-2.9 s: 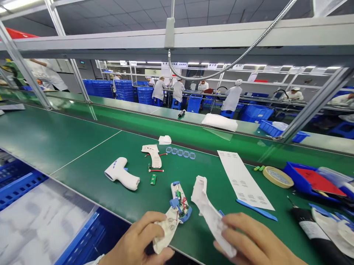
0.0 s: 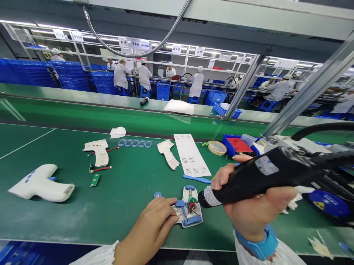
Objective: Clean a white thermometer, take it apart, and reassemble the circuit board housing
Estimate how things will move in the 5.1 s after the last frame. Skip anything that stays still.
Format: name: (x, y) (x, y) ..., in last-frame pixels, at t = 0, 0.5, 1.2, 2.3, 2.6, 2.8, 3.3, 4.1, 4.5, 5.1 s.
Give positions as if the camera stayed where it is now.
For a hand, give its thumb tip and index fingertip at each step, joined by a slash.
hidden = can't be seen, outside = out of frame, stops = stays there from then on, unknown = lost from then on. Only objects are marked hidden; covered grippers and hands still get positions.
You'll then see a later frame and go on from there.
left hand: (173, 217)/(176, 223) (174, 216)/(177, 222) (175, 215)/(176, 222) (178, 217)/(183, 217) stops
right hand: (299, 190)/(238, 161) (268, 179)/(226, 159) (251, 185)/(214, 167) (240, 179)/(207, 161) (237, 176)/(206, 162) (239, 174)/(208, 160) (239, 173)/(208, 160) (240, 174)/(208, 161) (229, 176)/(202, 167) (307, 180)/(239, 158)

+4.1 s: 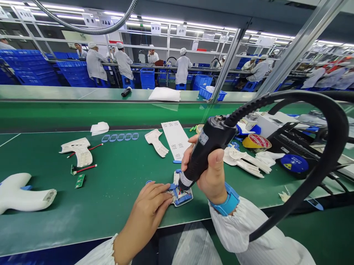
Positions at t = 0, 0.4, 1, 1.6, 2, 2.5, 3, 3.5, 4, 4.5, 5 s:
white thermometer main housing half: (174, 195) (174, 197) (175, 198) (176, 197) (176, 197) (175, 198) (177, 198) (194, 195) (194, 195) (194, 195) (186, 192)
black electric screwdriver: (204, 151) (198, 152) (240, 146) (205, 153) (203, 152) (204, 151) (231, 145) (305, 153) outside (233, 184) (231, 180)
left hand: (169, 199)/(175, 197) (170, 199)/(175, 197) (170, 200)/(174, 197) (168, 199)/(174, 196) (169, 198)/(174, 196) (169, 199)/(173, 197) (168, 198)/(174, 196) (193, 178)/(186, 185) (208, 125)/(207, 129) (197, 146)/(197, 144) (188, 197)/(186, 197)
right hand: (218, 150)/(191, 143) (207, 153)/(185, 150) (274, 144)/(217, 135) (222, 146)/(194, 142) (216, 148)/(191, 145) (217, 150)/(191, 149) (266, 138)/(217, 133) unknown

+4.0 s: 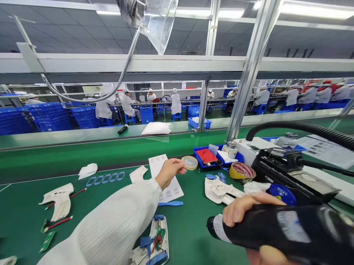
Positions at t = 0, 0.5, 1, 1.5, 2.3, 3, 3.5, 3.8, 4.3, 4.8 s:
white thermometer main housing half: (147, 252) (147, 252) (138, 251) outside outside outside outside outside (71, 259) (58, 239)
black electric screwdriver: (282, 232) (215, 231) (207, 225) stops
green circuit board with wires: (159, 238) (159, 238) (161, 234) (158, 235) (157, 241) (155, 249) (143, 217) (128, 202) (92, 218) (79, 221)
blue plastic trigger: (146, 242) (146, 242) hidden hidden (143, 246) (134, 245) (110, 231) (103, 228) (91, 247) hidden
blue round sensor cap: (159, 217) (159, 217) (160, 218) (160, 218) (158, 218) (155, 212) (123, 203) (110, 196) hidden hidden
left hand: (187, 161)/(187, 164) (171, 187)/(172, 184) (161, 256)/(160, 256) (145, 228)/(147, 234) outside/(135, 254) outside/(124, 250) outside/(99, 249) outside/(113, 262) (74, 242)/(88, 227) (76, 230)/(88, 231)
right hand: (261, 227)/(248, 208) (222, 238)/(211, 245) (171, 252)/(159, 238) (161, 251)/(161, 256) outside (146, 240)/(155, 251) (123, 255)/(125, 244) (91, 242)/(110, 220) (95, 246)/(98, 233) (96, 234)/(85, 235)

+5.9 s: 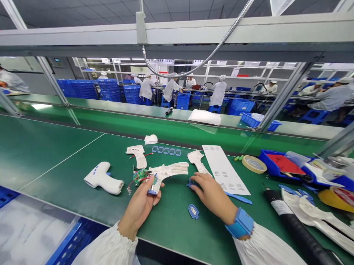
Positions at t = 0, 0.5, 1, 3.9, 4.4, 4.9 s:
white thermometer main housing half: (166, 172) (175, 222) (161, 252) (170, 210) (170, 222) (167, 226)
green circuit board with wires: (141, 176) (163, 198) (189, 218) hidden hidden (172, 220)
blue round sensor cap: hidden hidden (167, 207) (174, 194) (171, 193) (167, 188)
left hand: (156, 174)/(158, 178) (162, 193)/(165, 189) (168, 212)/(177, 214) (180, 196)/(181, 197) (179, 196)/(177, 193) (173, 189)/(173, 188)
right hand: (194, 184)/(190, 182) (174, 203)/(177, 167) (183, 213)/(175, 215) unknown

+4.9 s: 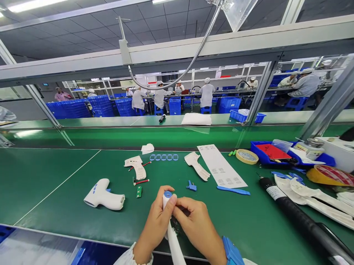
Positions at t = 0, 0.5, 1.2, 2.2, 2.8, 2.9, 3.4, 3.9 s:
white thermometer main housing half: (171, 232) (170, 234) (165, 234) (158, 237) (144, 230) (136, 225) (132, 235) (150, 248)
green circuit board with wires: (176, 225) (174, 223) (176, 232) (173, 218) (172, 213) (170, 211) (174, 210) hidden
blue round sensor cap: (168, 194) (165, 194) (162, 194) (160, 192) (159, 189) (158, 196) (158, 196) hidden
blue button strip: hidden hidden hidden hidden (148, 203) (141, 196) (139, 203) hidden
left hand: (173, 193)/(174, 193) (167, 191)/(171, 191) (168, 191)/(172, 193) (165, 190)/(169, 184) (153, 185)/(152, 176) (142, 181)/(143, 172) (132, 181)/(142, 181) (155, 200)/(160, 195)
right hand: (172, 201)/(166, 212) (169, 201)/(165, 203) (170, 197)/(171, 204) (165, 197)/(162, 199) (169, 187)/(168, 191) (168, 183)/(169, 187) (174, 178)/(173, 176) (152, 211)/(148, 216)

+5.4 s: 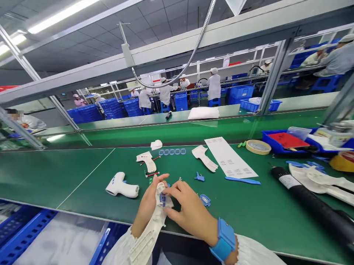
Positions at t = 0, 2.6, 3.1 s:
left hand: (157, 174)/(167, 174) (131, 189)/(134, 186) (146, 155)/(145, 153)

